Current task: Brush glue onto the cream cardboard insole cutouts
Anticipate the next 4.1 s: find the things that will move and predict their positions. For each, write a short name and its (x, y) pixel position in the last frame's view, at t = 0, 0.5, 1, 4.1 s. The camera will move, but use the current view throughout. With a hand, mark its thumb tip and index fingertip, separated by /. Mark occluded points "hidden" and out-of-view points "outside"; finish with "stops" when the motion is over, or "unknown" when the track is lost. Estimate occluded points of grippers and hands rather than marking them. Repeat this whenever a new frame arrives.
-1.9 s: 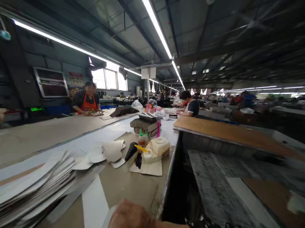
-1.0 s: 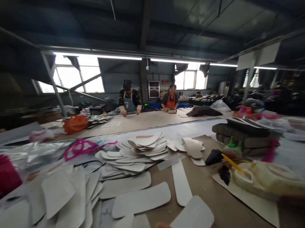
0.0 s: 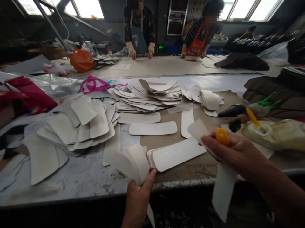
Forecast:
yellow-handled glue brush: (223, 138) (174, 153) (166, 151) (217, 138)
bunch of thin white strips: (135, 166) (143, 152) (143, 150) hidden
thin translucent white strip: (222, 174) (188, 159) (182, 156) (179, 152)
left hand: (156, 168)/(154, 170) (160, 164)/(152, 151) (159, 162)/(151, 152) unknown
right hand: (200, 138)/(208, 148) (169, 157)/(177, 161) (164, 154)/(167, 155) (212, 136)/(214, 140)

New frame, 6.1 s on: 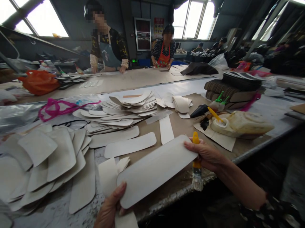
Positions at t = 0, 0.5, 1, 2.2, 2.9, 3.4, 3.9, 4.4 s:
yellow-handled glue brush: (196, 161) (189, 154) (182, 147) (178, 153) (179, 167) (165, 200) (159, 203) (177, 163)
bunch of thin white strips: (112, 179) (42, 201) (48, 206) (118, 174) (118, 175) (117, 176) stops
cream cardboard insole cutout: (156, 171) (138, 151) (57, 146) stops
thin translucent white strip: (156, 170) (126, 154) hidden hidden hidden hidden hidden hidden
left hand: (126, 184)/(128, 187) (73, 189)/(79, 194) (78, 188)/(84, 188) (135, 183)/(131, 184) (134, 182)/(130, 189) (135, 183)/(130, 188) (134, 184)/(129, 198) (133, 183)/(125, 202)

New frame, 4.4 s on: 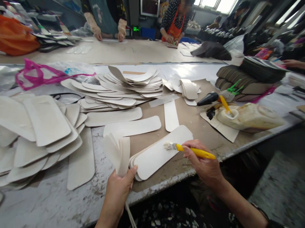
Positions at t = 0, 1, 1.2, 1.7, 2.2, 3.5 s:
yellow-handled glue brush: (190, 150) (203, 161) (154, 166) (160, 168) (194, 152) (147, 152)
bunch of thin white strips: (120, 156) (114, 166) (112, 169) (121, 179) (110, 187) (124, 153)
thin translucent white strip: hidden hidden hidden (140, 166) (189, 166) (166, 161)
right hand: (187, 148)/(184, 148) (182, 158)/(178, 162) (137, 171)/(142, 177) (141, 170)/(152, 182) (177, 141)/(178, 147) (148, 158)/(151, 156)

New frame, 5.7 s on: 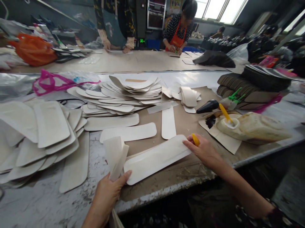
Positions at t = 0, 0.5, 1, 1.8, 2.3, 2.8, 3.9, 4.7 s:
yellow-handled glue brush: (196, 141) (202, 157) (188, 169) (188, 155) (178, 160) hidden (177, 158) (160, 150)
bunch of thin white strips: hidden (97, 168) (90, 171) (77, 177) (73, 182) (15, 193) (72, 173) (93, 171)
cream cardboard insole cutout: (157, 160) (155, 162) (144, 168) (139, 161) (142, 164) (111, 148) (124, 164) (138, 167)
thin translucent white strip: (157, 160) (155, 162) (145, 167) (142, 160) (147, 162) (115, 147) (132, 160) (137, 166)
right hand: (184, 141)/(188, 144) (185, 142)/(192, 147) (181, 142)/(186, 149) (172, 137)/(178, 140) (167, 138)/(169, 137) unknown

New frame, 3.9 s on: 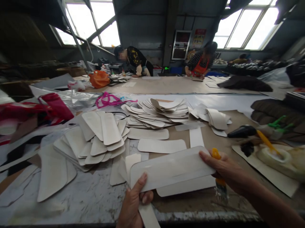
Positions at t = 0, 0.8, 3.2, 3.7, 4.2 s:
yellow-handled glue brush: (219, 175) (192, 168) outside outside (272, 179)
bunch of thin white strips: (131, 168) (139, 172) hidden hidden (150, 168)
cream cardboard insole cutout: (172, 169) (171, 179) hidden hidden (98, 127)
thin translucent white strip: (172, 169) (170, 179) hidden hidden hidden
left hand: (147, 173)/(144, 179) (158, 180)/(154, 183) unknown
right hand: (199, 152)/(201, 163) (176, 161)/(173, 159) (298, 156)/(295, 157) outside (272, 173)/(268, 173)

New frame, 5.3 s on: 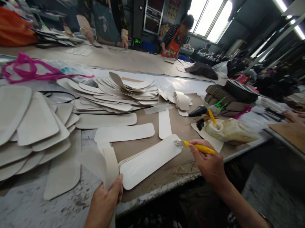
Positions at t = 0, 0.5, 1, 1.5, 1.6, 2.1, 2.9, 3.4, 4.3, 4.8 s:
yellow-handled glue brush: (195, 147) (180, 159) (159, 179) (161, 166) (172, 160) (196, 157) (156, 172) (141, 198) (179, 171) (145, 161)
bunch of thin white strips: (106, 167) (107, 166) (106, 166) (109, 166) (106, 167) (105, 167) (90, 182) (101, 196) (78, 200) (99, 170)
thin translucent white strip: hidden hidden hidden hidden hidden hidden hidden (119, 185) (160, 183) (165, 176)
left hand: (124, 174)/(119, 194) (125, 175)/(120, 195) (122, 173)/(120, 193) (122, 174)/(121, 191) (122, 174)/(121, 193) (124, 174)/(121, 193) (104, 184)/(115, 189) (120, 201)/(127, 200) (108, 196)/(108, 204) (120, 176)/(116, 175)
right hand: (191, 145)/(190, 144) (177, 162)/(172, 157) (156, 178)/(153, 177) (157, 165)/(156, 164) (171, 158)/(169, 157) (191, 157)/(189, 154) (150, 174)/(150, 182) (120, 193)/(130, 192) (165, 164)/(170, 170) (138, 169)/(148, 171)

